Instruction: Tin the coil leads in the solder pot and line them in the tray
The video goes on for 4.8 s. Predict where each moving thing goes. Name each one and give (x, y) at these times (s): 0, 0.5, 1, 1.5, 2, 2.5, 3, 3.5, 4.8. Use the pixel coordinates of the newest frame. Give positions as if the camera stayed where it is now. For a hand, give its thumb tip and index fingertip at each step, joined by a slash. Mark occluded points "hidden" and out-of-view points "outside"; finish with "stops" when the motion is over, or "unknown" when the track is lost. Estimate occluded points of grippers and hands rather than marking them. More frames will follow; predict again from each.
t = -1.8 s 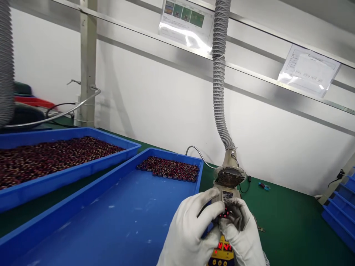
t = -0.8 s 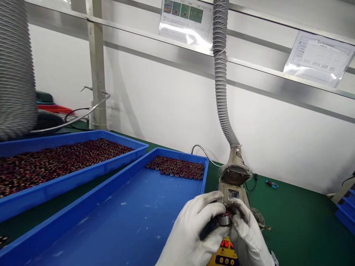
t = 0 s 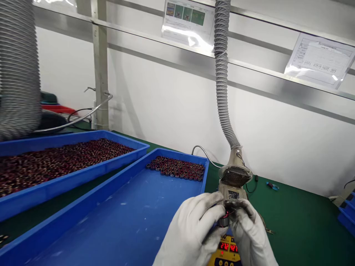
ring-shaped coil with red windings: (224, 219) (225, 215) (222, 218) (215, 222) (218, 223) (217, 226) (219, 226) (220, 228) (227, 221)
left hand: (217, 224)/(226, 212) (216, 223)/(226, 213) (201, 208)/(211, 205) (211, 212)/(215, 216) (204, 206)/(207, 205) (211, 212)/(212, 210) (213, 222)/(218, 223) (213, 227)/(219, 227) (209, 216)/(211, 198)
right hand: (238, 213)/(235, 203) (223, 219)/(221, 208) (226, 216)/(221, 209) (221, 218)/(216, 213) (224, 220)/(219, 216) (221, 223)/(220, 216) (223, 223)/(223, 214) (222, 225)/(222, 215) (224, 228)/(232, 226)

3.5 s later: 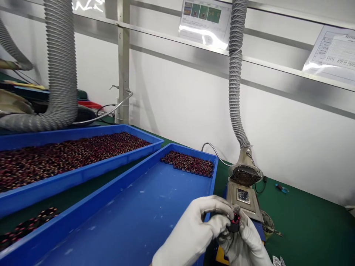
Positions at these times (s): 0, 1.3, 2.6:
ring-shaped coil with red windings: (234, 222) (240, 217) (235, 224)
left hand: (227, 220)/(234, 222) (225, 210)/(227, 193) (209, 188)/(208, 181)
right hand: (236, 220)/(235, 211) (237, 223)/(245, 223) (234, 232)/(239, 234)

